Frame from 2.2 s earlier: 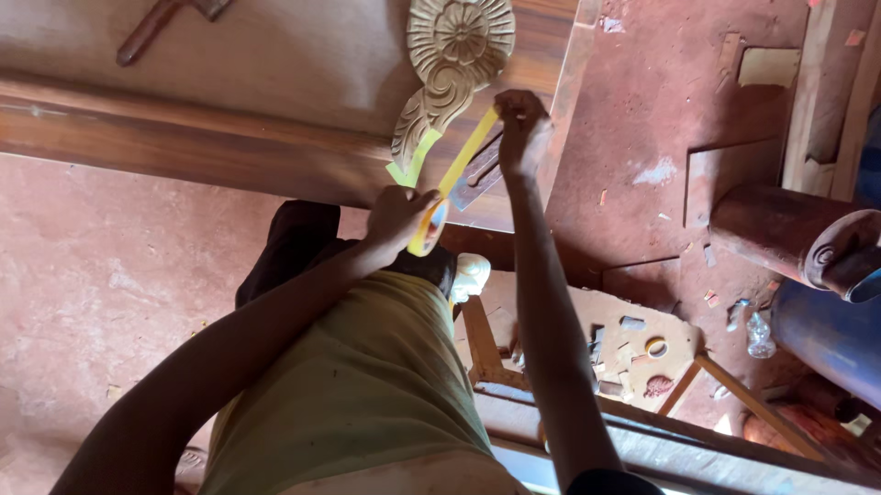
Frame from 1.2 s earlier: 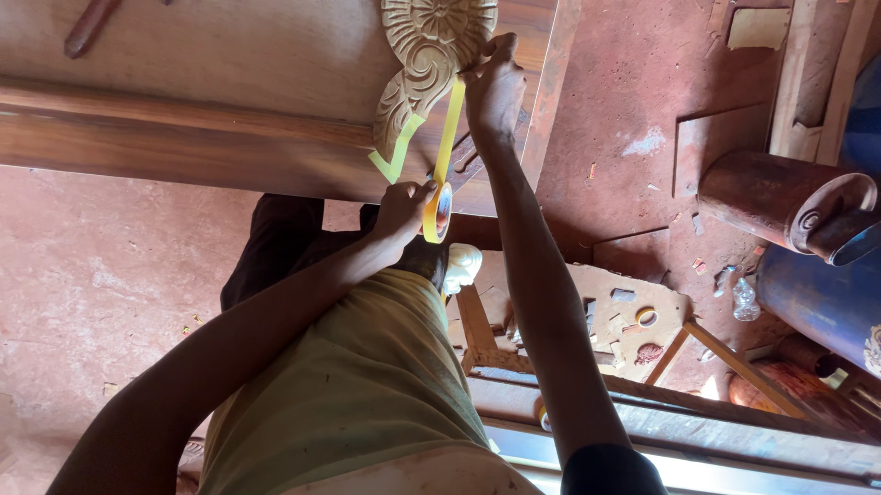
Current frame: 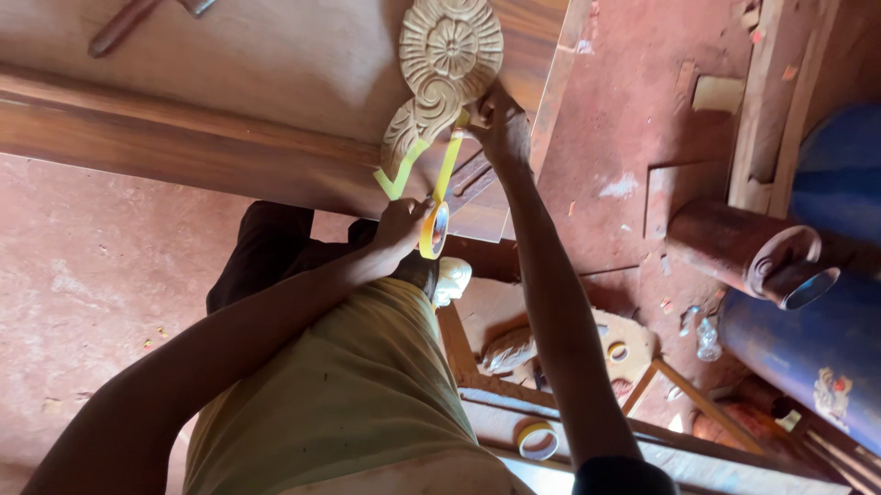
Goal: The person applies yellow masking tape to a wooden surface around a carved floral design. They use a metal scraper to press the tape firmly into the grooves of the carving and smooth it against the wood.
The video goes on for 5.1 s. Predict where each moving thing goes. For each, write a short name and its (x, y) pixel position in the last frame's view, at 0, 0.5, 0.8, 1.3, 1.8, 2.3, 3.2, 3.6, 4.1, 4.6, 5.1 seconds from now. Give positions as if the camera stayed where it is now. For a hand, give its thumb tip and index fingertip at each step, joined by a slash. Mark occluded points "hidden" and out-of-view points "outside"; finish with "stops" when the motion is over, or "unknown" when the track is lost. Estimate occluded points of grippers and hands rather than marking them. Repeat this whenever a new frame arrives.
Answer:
yellow masking tape roll: (434, 230) (427, 224) (421, 226) (425, 223) (427, 221) (418, 114) (411, 204) (379, 224) (367, 207) stops
slotted metal scraper blade: (472, 179) (472, 179) (475, 183) (514, 135) (476, 104) (482, 107) (472, 197) stops
left hand: (431, 199)/(430, 223) (433, 196)/(434, 210) (426, 199)/(425, 216) (434, 198)/(433, 211) (433, 198)/(434, 210) (402, 96)/(413, 117) (396, 211)/(400, 218) (392, 219)/(383, 229) (379, 203)/(364, 212) stops
right hand: (456, 134)/(483, 105) (505, 173)/(486, 150) (504, 164)/(495, 152) (541, 110)/(535, 103) (486, 81)/(483, 75) (501, 91)/(507, 89) (452, 181)/(454, 172) (486, 136)/(483, 138) (470, 128)/(473, 120) (464, 125)/(492, 122) (462, 122)/(488, 122)

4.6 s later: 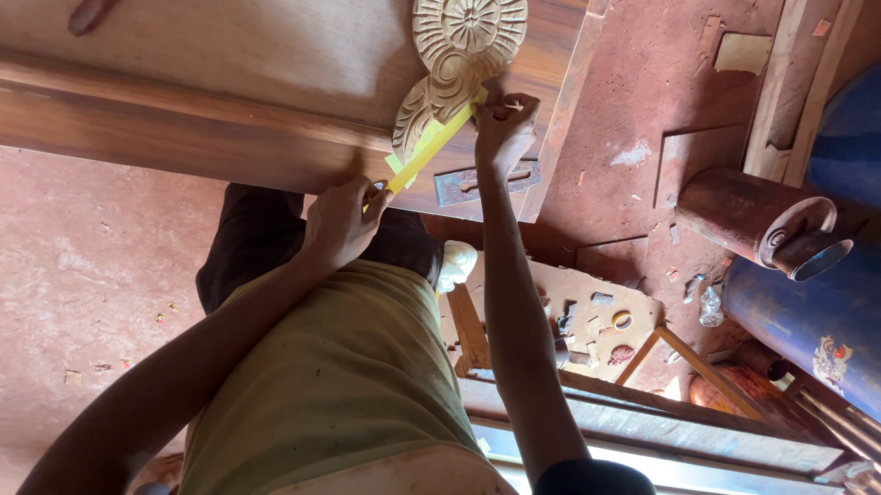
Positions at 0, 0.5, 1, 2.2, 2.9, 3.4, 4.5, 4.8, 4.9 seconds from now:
yellow masking tape roll: (376, 198) (376, 199) (379, 202) (383, 203) (390, 193) (389, 198) (413, 189) (424, 199) (424, 199)
slotted metal scraper blade: (486, 182) (486, 182) (486, 182) (486, 182) (512, 177) (511, 108) (494, 168) (502, 165) (502, 165)
left hand: (390, 196)/(375, 200) (390, 196)/(373, 202) (392, 199)/(375, 206) (395, 202)/(378, 204) (399, 197)/(385, 203) (400, 197)/(381, 203) (396, 196)/(400, 205) (405, 208)/(405, 219) (403, 208)/(407, 215)
right hand: (477, 104)/(508, 101) (476, 102)/(504, 101) (481, 102)/(503, 110) (486, 110)/(503, 114) (558, 176)/(559, 174) (556, 97)/(561, 100) (489, 179)/(488, 199) (465, 177)/(452, 177) (472, 167)/(467, 165)

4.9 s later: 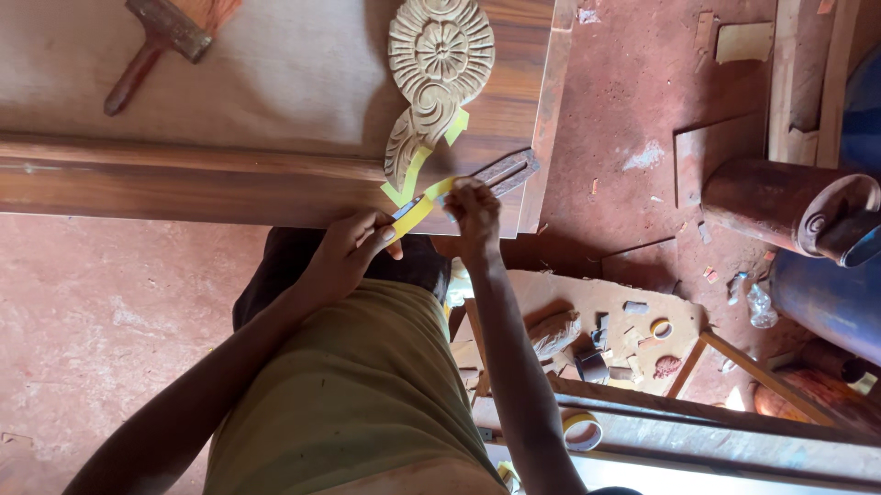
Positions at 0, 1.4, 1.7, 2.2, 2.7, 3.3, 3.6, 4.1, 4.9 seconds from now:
yellow masking tape roll: (409, 217) (375, 202) (376, 207) (378, 210) (376, 215) (391, 237) (385, 234) (384, 230) (411, 167)
slotted metal scraper blade: (494, 177) (494, 177) (494, 177) (494, 177) (490, 183) (502, 133) (498, 130) (495, 137) (509, 159)
left hand: (389, 227)/(396, 234) (378, 211)/(373, 214) (377, 213)/(374, 210) (380, 216)/(370, 224) (379, 219)/(380, 212) (388, 224)/(389, 240) (383, 219)/(387, 234) (382, 220)/(384, 234) (391, 175)/(406, 175)
right hand: (463, 184)/(457, 183) (449, 129)/(468, 138) (453, 126)/(469, 137) (451, 137)/(469, 144) (516, 168)/(537, 167) (546, 112)/(558, 113) (539, 113)/(553, 115) (476, 140)/(491, 139) (492, 156)/(501, 154)

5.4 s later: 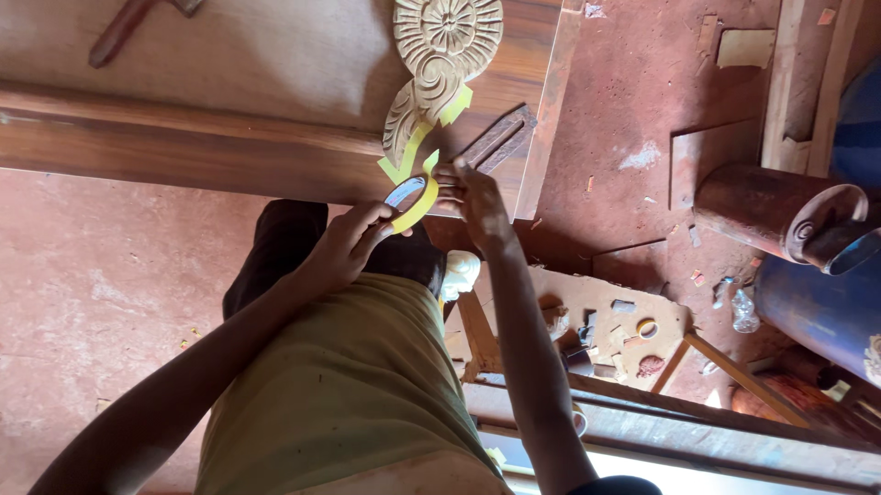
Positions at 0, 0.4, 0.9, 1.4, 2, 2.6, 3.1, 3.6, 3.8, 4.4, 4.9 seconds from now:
yellow masking tape roll: (409, 202) (389, 224) (399, 216) (397, 213) (399, 212) (401, 208) (399, 213) (396, 210) (397, 210) (389, 211) (380, 203)
slotted metal scraper blade: (491, 144) (492, 144) (492, 144) (492, 144) (492, 144) (492, 144) (486, 151) (493, 138) (466, 128) (471, 132) (475, 128)
left hand: (390, 225)/(394, 221) (389, 215)/(391, 223) (394, 203)/(394, 216) (391, 202)/(391, 215) (390, 202)/(390, 215) (392, 203)/(391, 215) (392, 205)/(392, 215) (392, 205)/(389, 214) (394, 210)/(385, 212) (391, 206)/(386, 220) (388, 202)/(373, 221)
right hand: (462, 164)/(447, 176) (457, 136)/(456, 131) (448, 123)/(463, 108) (443, 121)/(468, 116) (452, 112)/(469, 114) (497, 136)/(549, 137) (526, 129)/(537, 124) (557, 117)/(561, 110) (522, 97)/(526, 94) (493, 124)/(511, 115) (496, 121)/(515, 112)

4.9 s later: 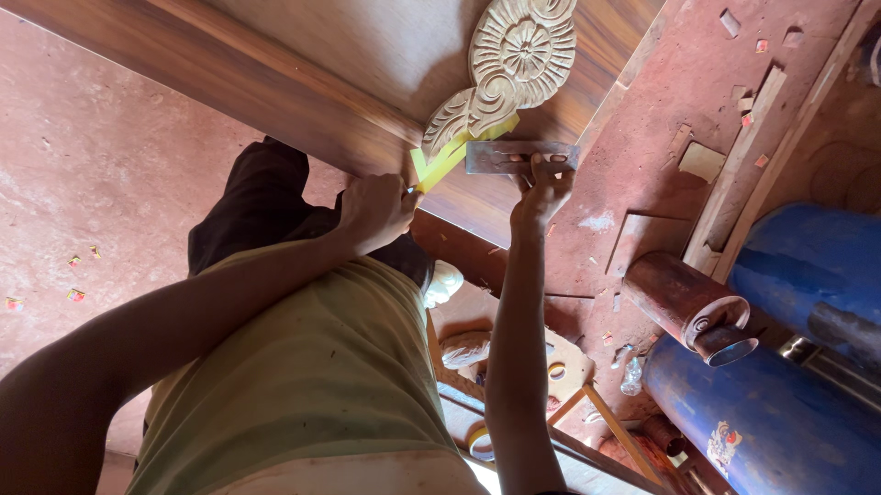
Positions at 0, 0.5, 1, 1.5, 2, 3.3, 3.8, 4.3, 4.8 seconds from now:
yellow masking tape roll: (412, 194) (412, 191) (412, 192) (411, 193) (409, 192) (425, 174) (485, 169) (541, 165) (676, 252)
slotted metal scraper blade: (522, 157) (546, 160) (522, 162) (500, 160) (498, 163) (515, 188) (527, 186) stops
left hand: (421, 196)/(397, 208) (420, 193)/(400, 211) (420, 194)/(401, 211) (421, 187)/(402, 215) (423, 186)/(403, 208) (419, 175)/(421, 179) (476, 196)/(473, 190) (562, 170)/(539, 169) (675, 291)/(668, 274)
right hand: (536, 155)/(554, 154) (560, 165)/(576, 168) (538, 163)/(555, 164) (511, 154)/(531, 150) (502, 159)/(527, 157) (493, 189)/(490, 196) (543, 167)/(541, 166) (675, 144)/(680, 138) (754, 121)/(761, 116)

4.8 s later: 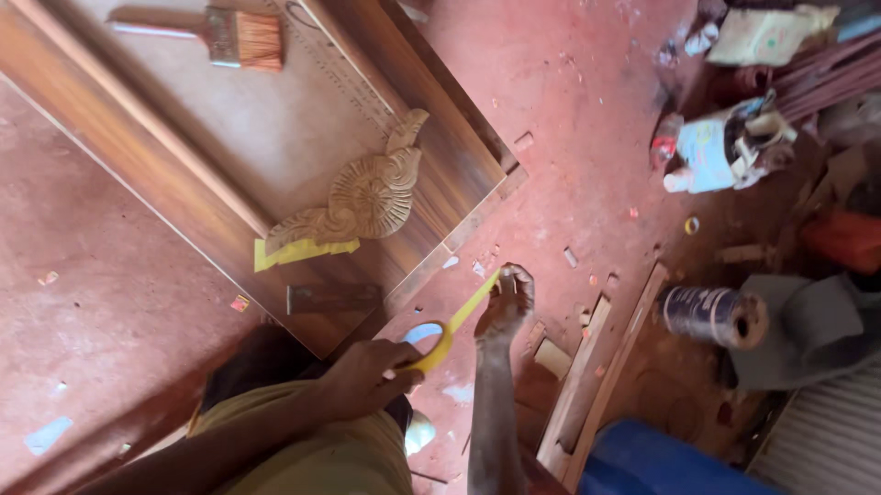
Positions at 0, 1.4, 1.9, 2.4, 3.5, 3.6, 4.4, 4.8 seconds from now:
yellow masking tape roll: (424, 346) (431, 315) (431, 309) (430, 306) (429, 304) (429, 307) hidden hidden
slotted metal scraper blade: (335, 298) (335, 298) (335, 298) (335, 298) (335, 298) (335, 298) (333, 310) (350, 281)
left hand: (416, 381)/(416, 367) (431, 306)/(428, 320) (432, 305)/(428, 321) (430, 305)/(426, 320) (430, 299)/(426, 314) (430, 300)/(426, 314) (399, 313)/(389, 305) (423, 306)/(414, 287)
right hand: (507, 273)/(510, 270) (424, 187)/(436, 172) (423, 187)/(434, 173) (422, 186)/(435, 176) (418, 214)/(436, 194) (418, 213)/(436, 192) (390, 302)/(368, 269) (378, 267)/(389, 259)

